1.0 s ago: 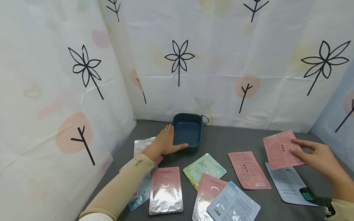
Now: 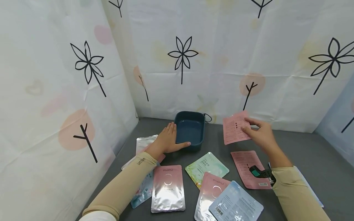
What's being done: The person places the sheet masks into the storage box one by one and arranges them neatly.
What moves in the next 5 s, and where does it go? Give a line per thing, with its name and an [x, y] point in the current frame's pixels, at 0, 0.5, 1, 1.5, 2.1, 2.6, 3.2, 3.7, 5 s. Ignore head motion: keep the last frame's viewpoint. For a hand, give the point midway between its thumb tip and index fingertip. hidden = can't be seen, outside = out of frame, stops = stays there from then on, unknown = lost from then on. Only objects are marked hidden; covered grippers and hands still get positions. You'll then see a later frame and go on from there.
pink sheet mask packet: [236, 128] [222, 126] [211, 128] [205, 130] [200, 132] [197, 133] [195, 133] [192, 134] [190, 134]
right hand: [243, 122] [228, 120] [217, 121] [209, 123] [205, 127] [202, 133] [203, 134] [201, 134] [247, 153]

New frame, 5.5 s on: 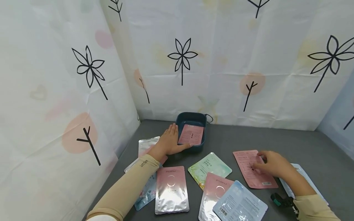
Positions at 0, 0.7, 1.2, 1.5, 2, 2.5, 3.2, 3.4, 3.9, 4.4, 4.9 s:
pink sheet mask packet: [254, 169] [253, 170] [253, 169] [254, 168] [255, 164] [249, 155] [238, 146] [234, 143] [223, 134] [217, 132] [215, 127]
right hand: [255, 161] [254, 163] [256, 162] [255, 162] [255, 154] [247, 145] [239, 137] [237, 134] [228, 126] [222, 123] [222, 117]

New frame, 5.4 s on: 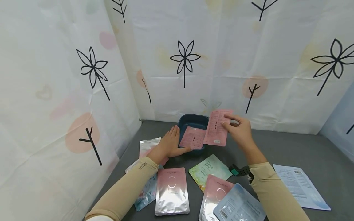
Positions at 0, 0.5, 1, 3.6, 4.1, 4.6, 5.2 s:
pink sheet mask packet: [218, 128] [211, 133] [191, 136] stops
pale blue sheet mask packet: [300, 186] [300, 186] [300, 186] [300, 186] [297, 183] [296, 183] [280, 169]
right hand: [223, 119] [218, 124] [210, 132] unknown

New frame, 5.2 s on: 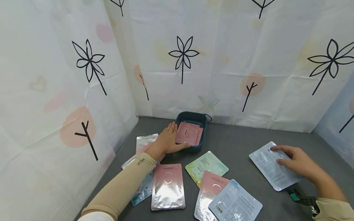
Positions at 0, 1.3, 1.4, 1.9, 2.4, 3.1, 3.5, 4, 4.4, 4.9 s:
pale blue sheet mask packet: [275, 166] [227, 131] [223, 130] [207, 130] [187, 134] stops
right hand: [274, 155] [232, 123] [227, 123] [212, 123] [207, 131] [219, 150] [228, 166] [234, 185] [233, 189] [234, 192]

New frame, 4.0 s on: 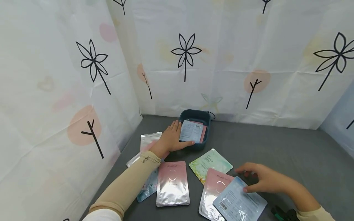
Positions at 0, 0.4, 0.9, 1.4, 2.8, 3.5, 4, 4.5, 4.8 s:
blue sheet mask packet: [240, 201] [240, 201] [239, 201] [240, 201] [236, 171] [229, 140] [216, 131] [200, 132] [192, 132]
right hand: [239, 182] [237, 187] [238, 189] [242, 192] [244, 165] [238, 138] [224, 128] [213, 133] [210, 140]

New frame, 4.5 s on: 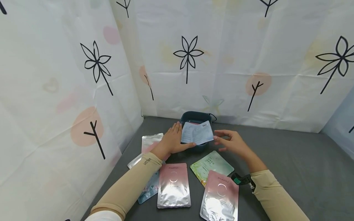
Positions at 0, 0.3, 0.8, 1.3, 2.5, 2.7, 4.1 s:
blue sheet mask packet: [202, 133] [194, 133] stops
pink and silver mask packet: [220, 196] [220, 196] [220, 196] [220, 196] [221, 197] [221, 196] [224, 186]
right hand: [214, 135] [212, 141] [212, 159] [228, 176] [228, 188] [228, 186] [227, 173]

